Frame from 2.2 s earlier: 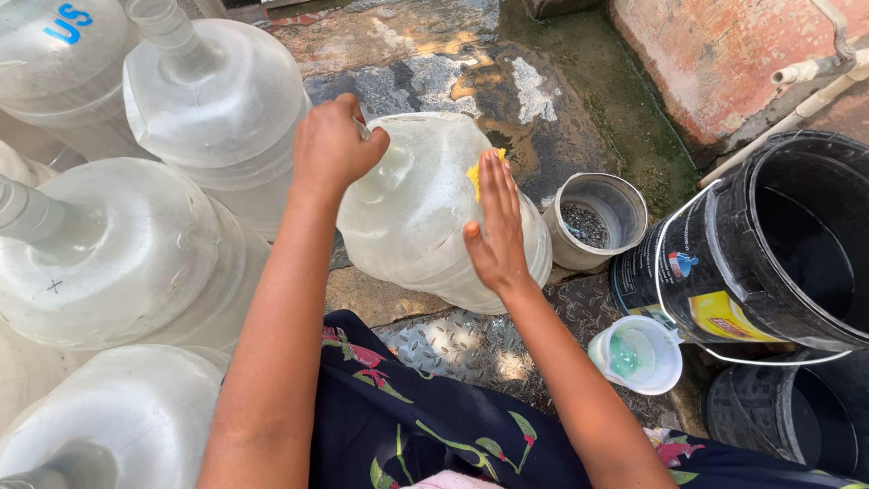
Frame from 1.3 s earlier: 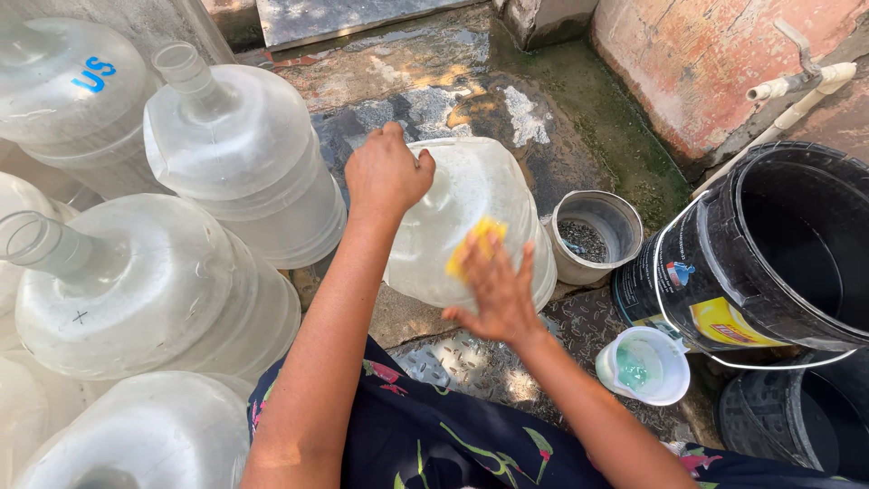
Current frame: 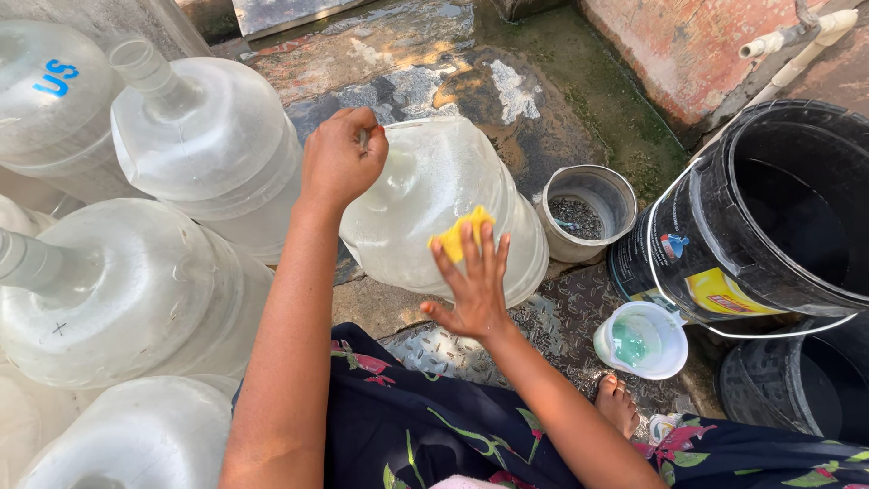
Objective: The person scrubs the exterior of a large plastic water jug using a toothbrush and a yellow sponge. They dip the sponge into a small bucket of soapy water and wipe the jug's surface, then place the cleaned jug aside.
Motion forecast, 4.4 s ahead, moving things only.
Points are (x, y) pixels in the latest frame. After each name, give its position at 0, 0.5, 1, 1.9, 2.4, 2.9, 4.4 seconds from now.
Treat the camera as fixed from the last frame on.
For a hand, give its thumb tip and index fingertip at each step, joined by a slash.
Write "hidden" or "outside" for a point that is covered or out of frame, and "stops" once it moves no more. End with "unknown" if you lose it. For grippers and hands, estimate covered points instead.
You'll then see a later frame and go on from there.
yellow sponge: (462, 232) (489, 254) (492, 242) (496, 217) (475, 205) (542, 274) (476, 239)
left hand: (377, 132)/(371, 136) (353, 137)/(349, 139) (353, 138)/(348, 143) (342, 140)/(341, 142) (335, 148)/(334, 147) (345, 148)/(339, 149) (345, 142)/(338, 144)
right hand: (424, 303)/(441, 242) (464, 314)/(484, 255) (452, 305)/(487, 242) (487, 241)/(506, 202) (476, 257)/(487, 194) (548, 269)/(544, 258) (462, 276)/(494, 222)

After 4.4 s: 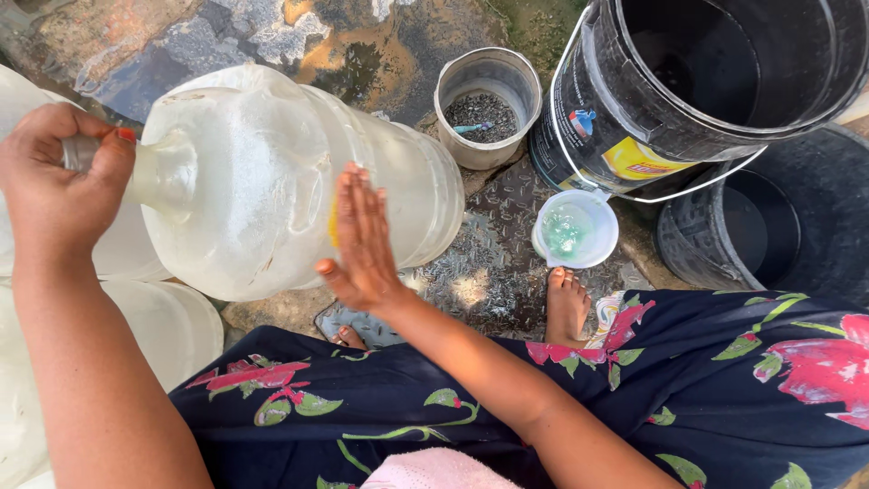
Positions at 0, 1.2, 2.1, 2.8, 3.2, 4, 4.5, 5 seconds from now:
large translucent plastic water jug: (296, 185) (300, 184) (288, 201) (285, 197) (290, 197) (282, 196) (278, 195) (276, 185)
yellow sponge: (337, 217) (463, 221) (434, 188) (434, 191) (402, 175) (299, 123) (256, 123) (272, 228)
left hand: (116, 147)/(108, 153) (114, 137)/(109, 146) (104, 160)/(97, 166) (100, 164)/(99, 174) (95, 161)/(91, 169) (127, 164)/(100, 139) (135, 166)/(109, 160) (127, 154)/(111, 152)
right hand: (331, 267)/(355, 188) (487, 194)/(447, 203) (420, 200)/(439, 164) (413, 193)/(447, 173) (486, 181)/(447, 203) (292, 179)/(308, 106) (266, 198)/(260, 120) (277, 312)/(242, 253)

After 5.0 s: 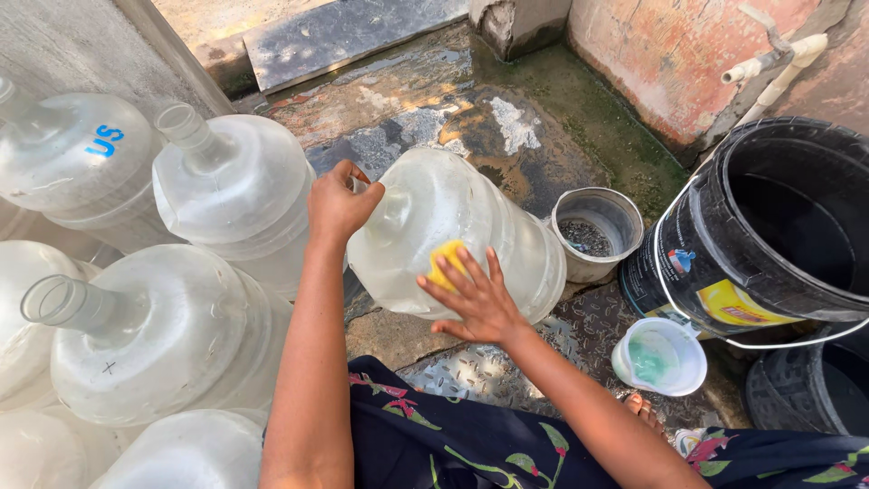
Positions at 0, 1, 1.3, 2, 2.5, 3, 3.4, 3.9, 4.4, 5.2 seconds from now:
large translucent plastic water jug: (455, 235) (448, 246) (442, 258) (448, 250) (453, 248) (450, 246) (455, 245) (453, 239) (457, 239) (456, 248)
yellow sponge: (447, 264) (424, 233) (451, 190) (448, 240) (454, 297) (471, 294) (445, 287) (477, 281) (502, 271) (538, 255)
left hand: (375, 191)/(361, 188) (396, 180)/(393, 179) (401, 181)/(396, 180) (406, 177)/(398, 177) (399, 172)/(388, 175) (411, 184)/(383, 174) (414, 184)/(389, 174) (413, 188)/(391, 177) (405, 191)/(389, 181) (417, 200)/(401, 187)
right hand: (430, 329)/(420, 276) (394, 299)/(424, 222) (425, 231)/(443, 181) (427, 303)/(441, 229) (422, 365)/(448, 288) (437, 366)/(475, 290) (414, 359)/(441, 282) (441, 341)/(482, 273) (472, 331)/(506, 267) (564, 273)/(543, 240)

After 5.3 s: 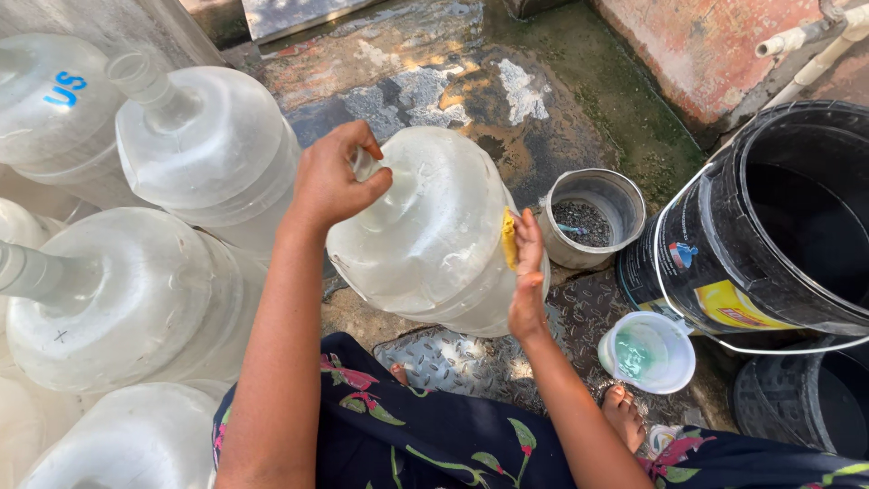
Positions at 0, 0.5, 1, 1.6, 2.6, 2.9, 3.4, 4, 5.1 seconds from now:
large translucent plastic water jug: (437, 231) (433, 229) (431, 232) (423, 220) (412, 226) (414, 226) (414, 232) (426, 223) (428, 216)
yellow sponge: (511, 238) (543, 256) (544, 250) (496, 258) (545, 268) (474, 240) (471, 265) (429, 281) (502, 210)
left hand: (385, 175)/(371, 158) (378, 178)/(364, 162) (374, 182)/(359, 168) (366, 167)/(352, 152) (343, 156)/(332, 147) (342, 155)/(330, 147) (342, 157)/(325, 149) (339, 147)/(323, 143) (349, 154)/(325, 145)
right hand: (533, 282)/(528, 222) (556, 274)/(548, 246) (554, 262)/(541, 237) (504, 289)/(507, 250) (553, 272)/(552, 257) (466, 304)/(479, 246) (455, 316)/(481, 267) (397, 349)/(431, 271) (492, 246)/(512, 207)

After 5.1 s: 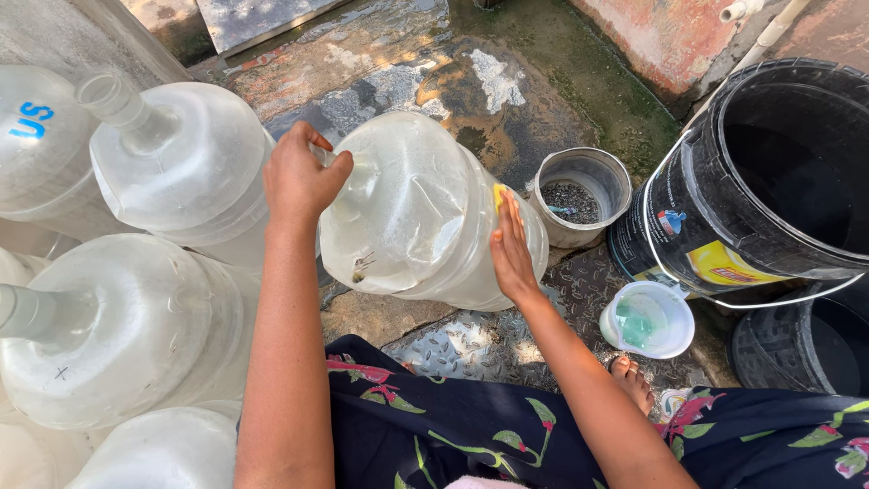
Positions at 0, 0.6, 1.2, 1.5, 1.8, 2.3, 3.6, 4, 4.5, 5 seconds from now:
large translucent plastic water jug: (429, 212) (428, 213) (424, 214) (424, 214) (427, 224) (423, 222) (427, 226) stops
yellow sponge: (500, 198) (530, 227) (523, 220) (508, 225) (495, 230) (465, 240) hidden hidden (535, 248) (478, 219)
left hand: (347, 160)/(322, 153) (346, 164)/(322, 155) (339, 170)/(316, 161) (337, 166)/(315, 158) (327, 168)/(310, 166) (318, 172)/(302, 169) (320, 173)/(298, 168) (318, 172)/(292, 183) (325, 178)/(291, 175) (333, 182)/(312, 175)
right hand: (495, 234)/(508, 195) (517, 248)/(535, 221) (512, 244)/(523, 216) (576, 267)/(519, 272) (586, 259)/(533, 262) (464, 309)/(472, 249) (582, 270)/(523, 279) (576, 254)/(553, 255) (517, 264)/(536, 247) (467, 252)/(481, 218)

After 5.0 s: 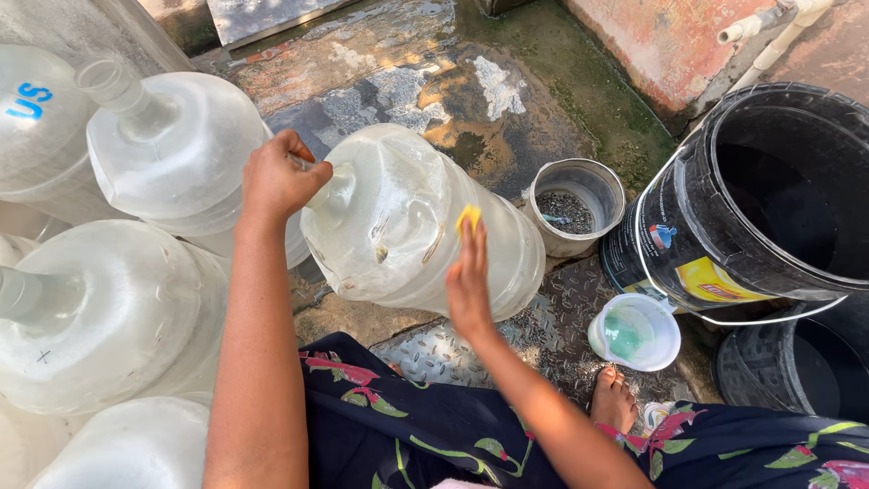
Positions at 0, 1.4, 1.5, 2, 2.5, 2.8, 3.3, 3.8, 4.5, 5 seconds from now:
large translucent plastic water jug: (418, 224) (435, 220) (432, 222) (433, 224) (430, 229) (428, 221) (421, 224) (424, 234) (412, 243) (405, 245)
yellow sponge: (468, 219) (460, 225) (441, 255) (437, 262) (475, 215) (438, 291) (415, 254) (422, 227) (434, 181) (402, 214)
left hand: (324, 172)/(304, 164) (353, 163)/(335, 157) (354, 163)/(335, 156) (354, 165)/(338, 159) (354, 164)/(340, 159) (351, 162)/(335, 154) (351, 161)/(334, 155) (360, 142)/(350, 141) (397, 176)/(381, 159) (354, 144)/(341, 141)
right hand: (455, 250)/(472, 218) (405, 304)/(464, 221) (391, 331)/(453, 244) (412, 327)/(445, 251) (457, 266)/(489, 201) (411, 340)/(445, 277) (400, 317)/(395, 247) (337, 321)/(373, 227) (408, 243)/(440, 159) (389, 276)/(403, 199)

